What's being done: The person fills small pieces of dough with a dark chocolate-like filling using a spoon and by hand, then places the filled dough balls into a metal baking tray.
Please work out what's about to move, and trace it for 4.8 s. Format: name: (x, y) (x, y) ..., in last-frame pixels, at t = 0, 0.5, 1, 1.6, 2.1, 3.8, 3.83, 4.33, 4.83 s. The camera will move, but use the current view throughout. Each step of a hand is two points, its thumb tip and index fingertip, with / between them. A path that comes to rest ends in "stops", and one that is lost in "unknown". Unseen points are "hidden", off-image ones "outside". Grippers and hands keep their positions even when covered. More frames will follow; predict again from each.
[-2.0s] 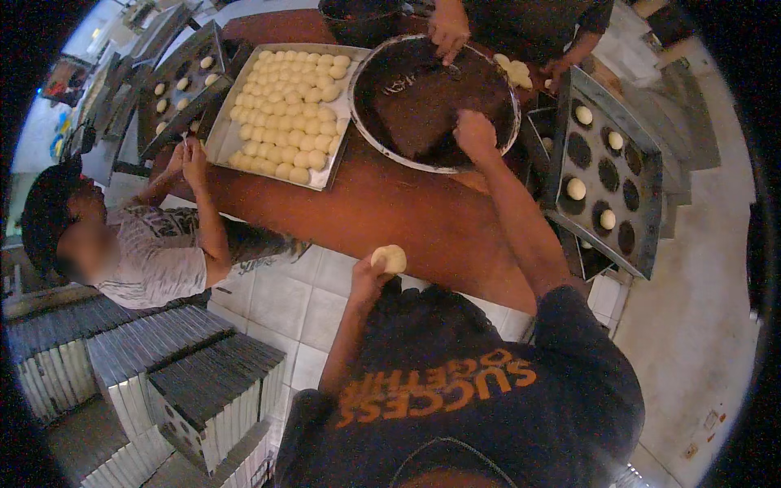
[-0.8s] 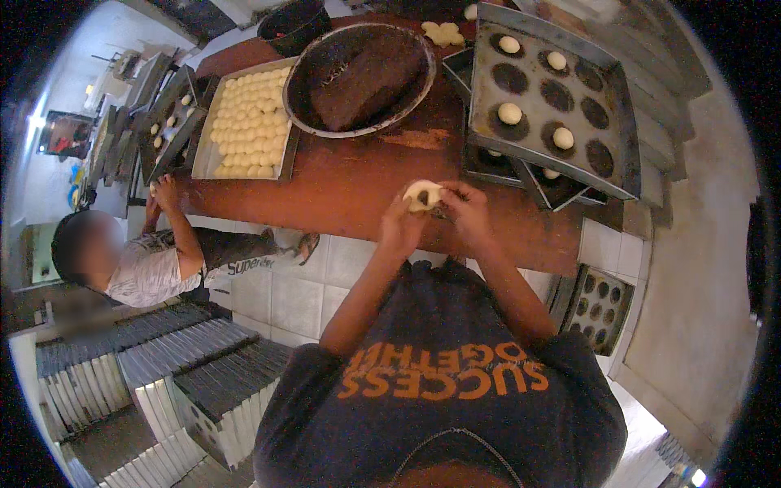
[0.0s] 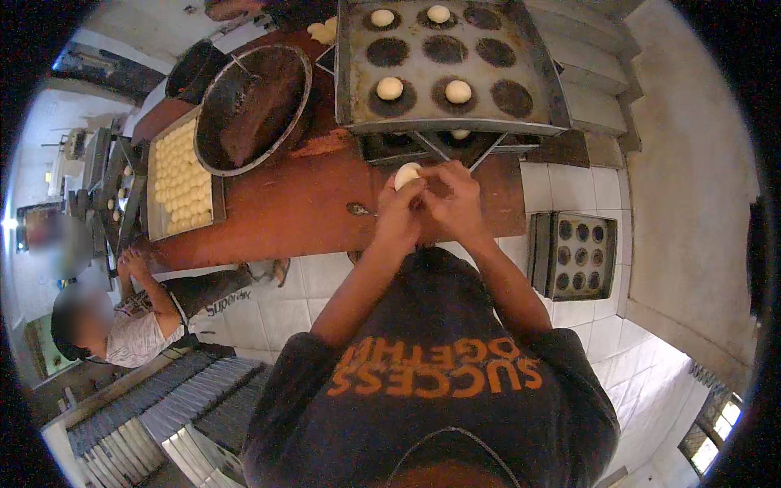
small dough ball: (409, 177) (365, 185) (308, 220) (288, 245) (359, 227) (488, 192) (487, 194) (487, 201) (521, 86)
left hand: (419, 179)/(418, 167) (369, 188)/(374, 178) (327, 217)/(332, 209) (290, 241)/(304, 233) (367, 224)/(380, 219) (483, 194)/(470, 167) (484, 194)/(469, 165) (461, 205)/(448, 193) (378, 236)/(375, 230)
right hand: (422, 192)/(428, 173) (381, 196)/(382, 176) (329, 226)/(327, 214) (308, 255)/(304, 241) (370, 236)/(372, 221) (499, 186)/(483, 178) (498, 187)/(483, 179) (506, 191)/(487, 185) (530, 85)/(536, 65)

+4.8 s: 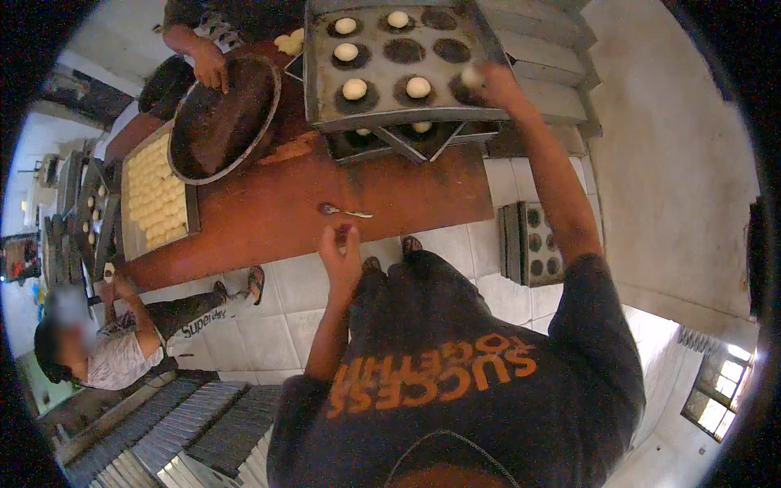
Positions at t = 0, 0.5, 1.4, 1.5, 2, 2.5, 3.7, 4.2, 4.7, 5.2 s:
metal spoon: (344, 211) (344, 211) (339, 209) (340, 209) (297, 190) (236, 139) (322, 204) (324, 204) stops
small dough ball: hidden hidden hidden hidden (167, 241) (224, 254) (255, 224) (268, 193) (307, 204) (395, 175)
left hand: (350, 230)/(346, 226) (342, 253)/(341, 247) (268, 267)/(267, 264) (220, 268)/(219, 265) (179, 244)/(175, 244) (234, 262)/(228, 252) (243, 229)/(255, 218) (260, 212)/(282, 191) (317, 197)/(324, 194) (396, 173)/(404, 170)
right hand: (480, 76)/(484, 58) (492, 109)/(491, 100) (344, 215)/(338, 209) (351, 215)/(348, 209) (306, 190)/(305, 181) (242, 136)/(237, 134) (321, 205)/(320, 196) (283, 199)/(277, 184) (320, 210)/(324, 195) (408, 186)/(411, 174)

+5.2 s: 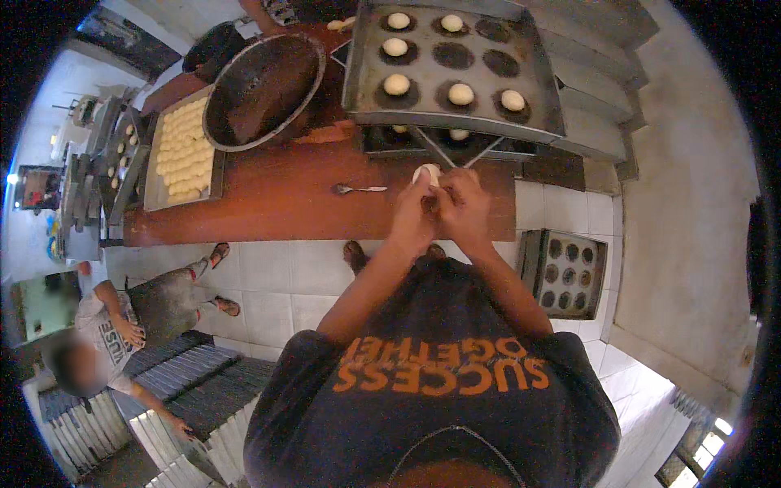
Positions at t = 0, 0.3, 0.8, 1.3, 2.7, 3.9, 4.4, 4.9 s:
small dough ball: (426, 176) (463, 177) (440, 178) (452, 179) (457, 185) (449, 52) stops
small dough ball: hidden hidden hidden hidden hidden hidden (210, 181) (263, 220)
left hand: (427, 174)/(436, 172) (465, 178)/(475, 175) (459, 177)/(466, 173) (459, 183)/(467, 181) (450, 186)/(450, 156) (230, 219)/(228, 214) (211, 180)/(209, 178) (247, 225)/(254, 215)
right hand: (437, 190)/(442, 178) (475, 194)/(481, 180) (468, 194)/(471, 183) (469, 201)/(473, 183) (484, 167)/(457, 165) (374, 173)/(377, 167) (373, 201)/(374, 190) (368, 191)/(362, 183)

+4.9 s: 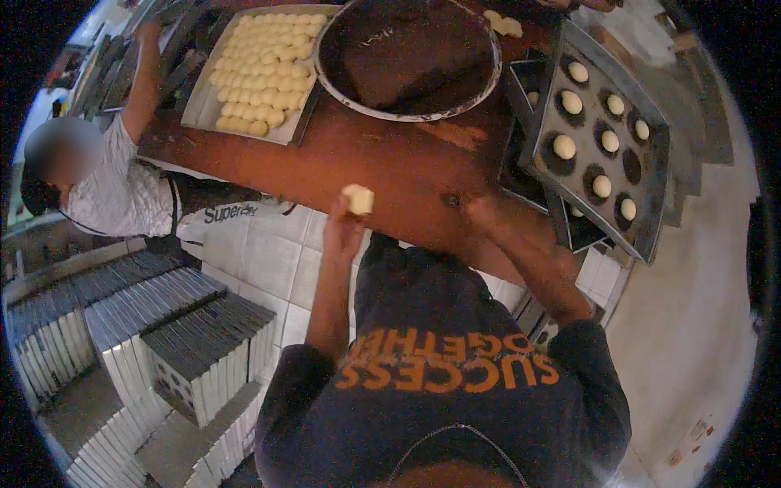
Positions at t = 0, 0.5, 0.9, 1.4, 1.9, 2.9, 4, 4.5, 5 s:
metal spoon: (459, 203) (401, 87) (374, 69) (437, 167) (465, 207) stops
small dough ball: (358, 199) (362, 185) (371, 190) (421, 176) (413, 193) (580, 261) (518, 303) (578, 316) (542, 315)
left hand: (338, 199)/(346, 188) (366, 199)/(360, 187) (376, 203)/(373, 196) (404, 167)/(416, 163) (392, 194)/(401, 184) (579, 261)/(578, 250) (522, 307)/(528, 298) (575, 316)/(573, 319) (539, 323)/(537, 320)
right hand: (464, 204)/(459, 192) (402, 95)/(401, 84) (391, 74)/(383, 70) (452, 178)/(440, 161) (464, 213)/(461, 202) (578, 278)/(592, 268) (521, 319)/(528, 315) (574, 331)/(580, 329) (559, 325)/(556, 324)

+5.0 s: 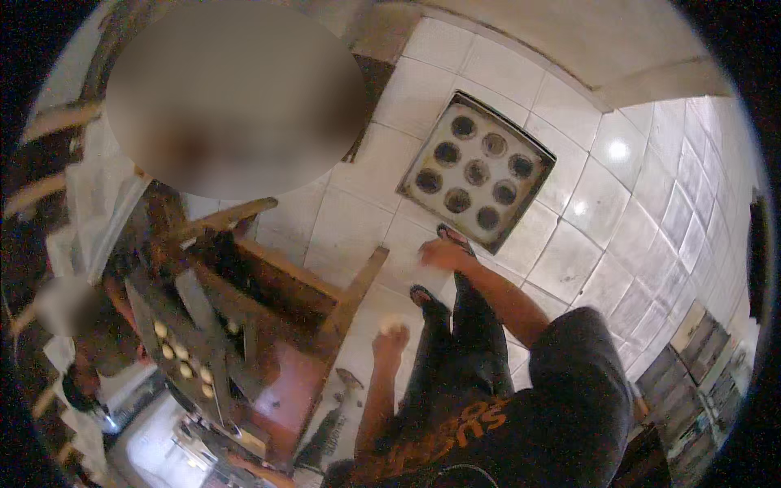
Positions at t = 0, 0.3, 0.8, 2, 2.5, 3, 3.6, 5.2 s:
small dough ball: (392, 326) (387, 342) (381, 365) (335, 438) (289, 451) (285, 478) (302, 478) (273, 455)
nine-cup metal baking tray: (477, 172) (469, 174) (458, 203) (181, 384) stops
left hand: (396, 339)/(396, 334) (388, 369)/(394, 370) (386, 369)/(386, 366) (337, 440)/(338, 432) (295, 448)/(292, 437) (287, 476)/(283, 466) (303, 475)/(301, 469) (273, 467)/(267, 468)
right hand: (432, 264)/(436, 259) (487, 240)/(500, 237) (522, 269)/(515, 261) (230, 416)/(219, 394) (304, 453)/(293, 454) (297, 475)/(290, 478) (309, 475)/(303, 476) (270, 456)/(270, 445)

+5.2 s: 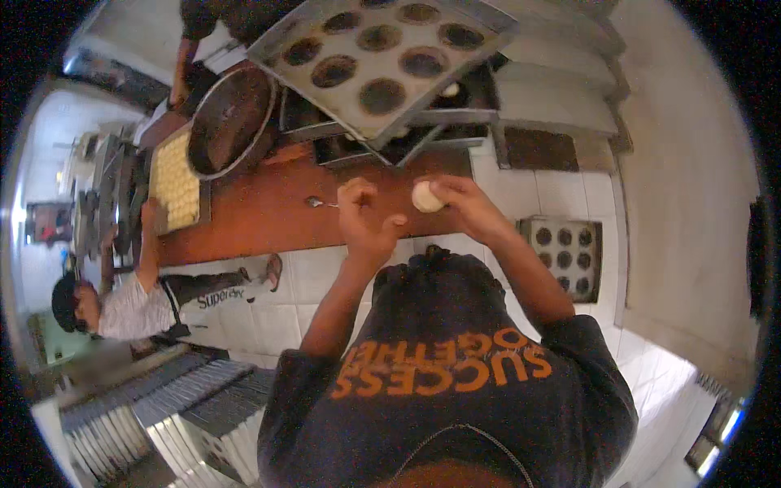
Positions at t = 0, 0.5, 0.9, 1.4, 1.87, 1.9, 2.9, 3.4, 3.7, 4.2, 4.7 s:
metal spoon: (323, 203) (323, 203) (323, 203) (335, 210) (344, 208) (346, 207) (239, 161) (280, 202) (343, 202) (323, 203) (323, 203)
small dough ball: (427, 195) (357, 89) (357, 89) (357, 89) (357, 89) (357, 89) (357, 89) (357, 89) (357, 89) hidden hidden
small dough ball: hidden hidden (184, 209) (201, 210) (254, 232) (257, 232) (231, 233) (263, 203) (247, 213) (318, 213) (369, 213)
left hand: (401, 203)/(382, 193) (296, 248)/(294, 244) (196, 217)/(197, 217) (194, 207)/(200, 208) (267, 240)/(260, 231) (268, 239)/(262, 231) (232, 235)/(241, 230) (253, 203)/(266, 196) (234, 216)/(245, 207) (301, 226)/(328, 207) (377, 210)/(377, 201)
right hand: (429, 191)/(415, 188) (383, 77)/(371, 60) (317, 99)/(324, 71) (334, 215)/(336, 201) (353, 209)/(350, 202) (353, 209)/(351, 201) (240, 159)/(234, 156) (299, 213)/(279, 198) (337, 212)/(331, 201) (329, 226)/(325, 211) (374, 229)/(382, 218)

